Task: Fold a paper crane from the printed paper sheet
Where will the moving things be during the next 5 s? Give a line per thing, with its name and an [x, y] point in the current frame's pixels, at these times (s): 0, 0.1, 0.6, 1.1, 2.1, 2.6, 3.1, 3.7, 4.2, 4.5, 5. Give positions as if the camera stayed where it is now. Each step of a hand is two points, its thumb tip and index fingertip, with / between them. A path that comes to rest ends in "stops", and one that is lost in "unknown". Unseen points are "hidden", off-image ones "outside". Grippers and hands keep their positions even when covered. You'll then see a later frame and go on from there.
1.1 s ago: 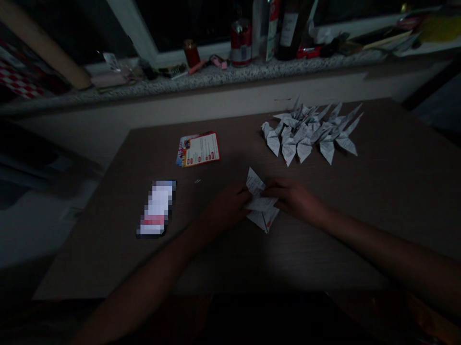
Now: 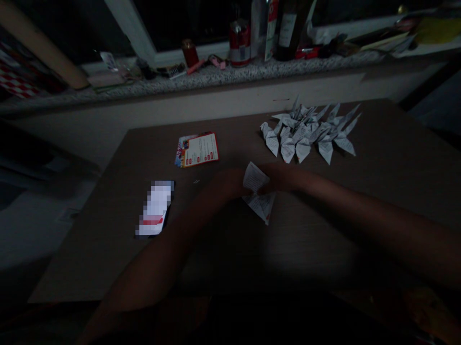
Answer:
folded printed paper sheet: [259, 195] [258, 193] [261, 197] [259, 195] [258, 198] [258, 197] [257, 205] [257, 208] [262, 209] [266, 216] [269, 207]
left hand: [250, 194]/[247, 184] [249, 195]/[245, 183] [248, 180]/[243, 175] [246, 190]/[247, 187] [250, 193]/[259, 182] [249, 195]/[256, 187] [250, 198]/[253, 192] [248, 200]/[255, 196] [252, 206]/[254, 197] [255, 204]/[258, 198] [245, 188]/[247, 186]
right hand: [262, 192]/[251, 176] [262, 195]/[254, 182] [261, 196]/[256, 180] [263, 193]/[258, 180] [261, 192]/[259, 186] [266, 193]/[264, 185] [270, 188]/[271, 186] [272, 190]/[265, 189] [269, 197]/[272, 202] [260, 205]/[266, 208] [265, 197]/[268, 200]

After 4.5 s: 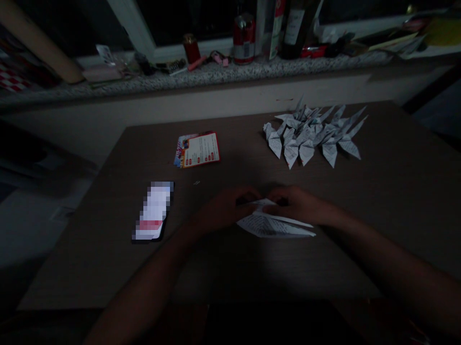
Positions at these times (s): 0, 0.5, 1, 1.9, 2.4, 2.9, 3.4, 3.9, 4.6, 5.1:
folded printed paper sheet: [269, 220] [272, 211] [273, 215] [273, 215] [274, 215] [275, 214] [274, 212] [274, 221] [277, 228] [276, 212]
left hand: [257, 208]/[261, 202] [248, 191]/[249, 189] [247, 196]/[249, 191] [243, 185]/[247, 185] [246, 186]/[244, 182] [244, 183]/[245, 181] [242, 180]/[238, 169] [256, 198]/[255, 200] [260, 208]/[260, 209] [246, 201]/[246, 201]
right hand: [263, 209]/[268, 212] [268, 201]/[270, 204] [265, 203]/[264, 207] [266, 202]/[268, 206] [267, 204]/[268, 206] [270, 201]/[271, 205] [270, 200]/[270, 203] [268, 207]/[268, 210] [266, 210]/[266, 217] [276, 197]/[277, 205]

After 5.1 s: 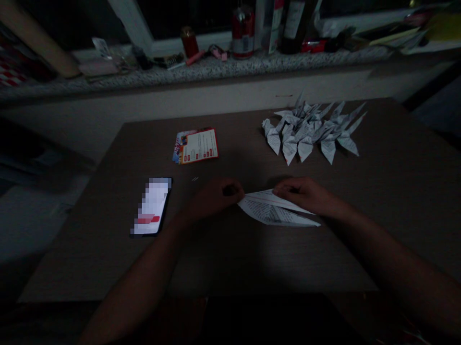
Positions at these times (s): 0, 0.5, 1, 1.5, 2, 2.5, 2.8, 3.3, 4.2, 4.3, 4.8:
folded printed paper sheet: [273, 208] [269, 212] [259, 186] [260, 186] [262, 203] [261, 207] [260, 209] [261, 209] [261, 205] stops
left hand: [244, 197]/[244, 197] [255, 204]/[255, 203] [250, 195]/[244, 193] [248, 184]/[237, 162] [247, 195]/[248, 184] [247, 199]/[255, 197] [248, 200]/[253, 197] [255, 209]/[255, 197] [255, 202]/[250, 195] [256, 201]/[253, 191] [255, 189]/[251, 193]
right hand: [274, 193]/[275, 201] [270, 193]/[272, 200] [272, 186]/[272, 194] [274, 188]/[267, 184] [267, 190]/[260, 186] [265, 196]/[261, 197] [261, 198]/[262, 200] [263, 203]/[256, 197] [266, 201]/[266, 197] [266, 201]/[266, 196] [273, 197]/[267, 186]

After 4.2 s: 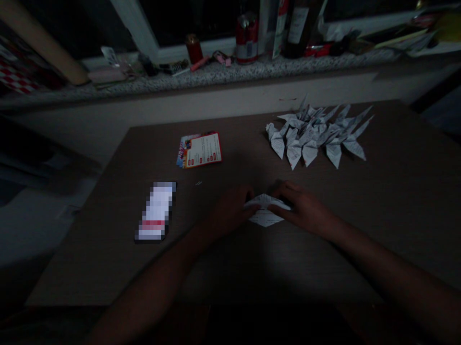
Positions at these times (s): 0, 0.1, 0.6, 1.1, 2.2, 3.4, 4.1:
folded printed paper sheet: [265, 210] [265, 208] [264, 207] [270, 213] [263, 205] [260, 205] [267, 196]
left hand: [259, 207]/[254, 199] [260, 206]/[257, 195] [260, 194]/[255, 198] [274, 218]/[267, 207] [262, 207]/[261, 195] [267, 205]/[260, 196] [253, 205]/[265, 198]
right hand: [270, 206]/[270, 202] [270, 206]/[271, 201] [278, 202]/[271, 191] [281, 196]/[277, 183] [285, 181]/[275, 184] [284, 182]/[273, 191] [285, 183]/[280, 177]

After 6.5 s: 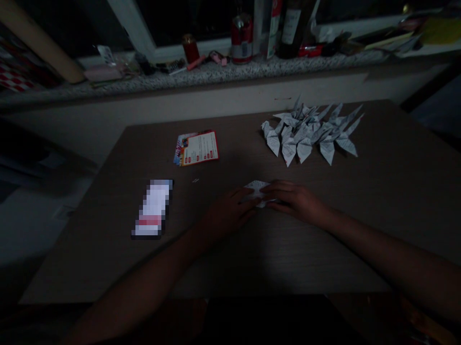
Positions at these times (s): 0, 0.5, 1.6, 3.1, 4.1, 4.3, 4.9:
left hand: [254, 212]/[262, 200] [256, 213]/[262, 204] [262, 225]/[262, 196] [256, 216]/[262, 204] [257, 202]/[257, 203] [256, 200]/[255, 201] [257, 197]/[254, 198]
right hand: [269, 205]/[261, 201] [269, 205]/[262, 203] [262, 208]/[252, 185] [272, 206]/[263, 205] [268, 201]/[265, 201] [268, 200]/[266, 201] [268, 203]/[262, 203]

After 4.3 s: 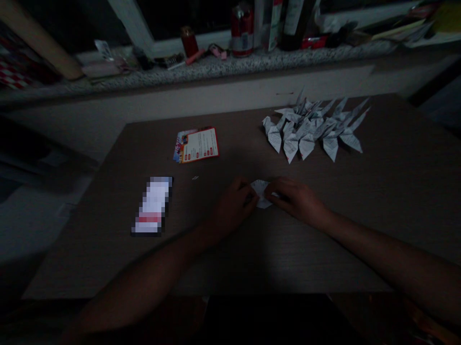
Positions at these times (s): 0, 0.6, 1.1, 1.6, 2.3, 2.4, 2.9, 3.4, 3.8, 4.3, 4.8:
left hand: [257, 197]/[256, 198] [257, 195]/[255, 195] [258, 214]/[261, 203] [253, 213]/[260, 200] [251, 212]/[262, 201] [249, 212]/[264, 200] [250, 212]/[262, 198] [242, 213]/[253, 198] [242, 213]/[253, 199] [250, 216]/[255, 198] [256, 220]/[258, 198]
right hand: [268, 197]/[266, 198] [269, 201]/[263, 201] [273, 203]/[262, 199] [275, 206]/[264, 198] [275, 205]/[264, 197] [275, 205]/[265, 197] [275, 209]/[262, 199] [277, 208]/[262, 198] [286, 205]/[268, 197] [284, 207]/[268, 198] [275, 220]/[260, 204]

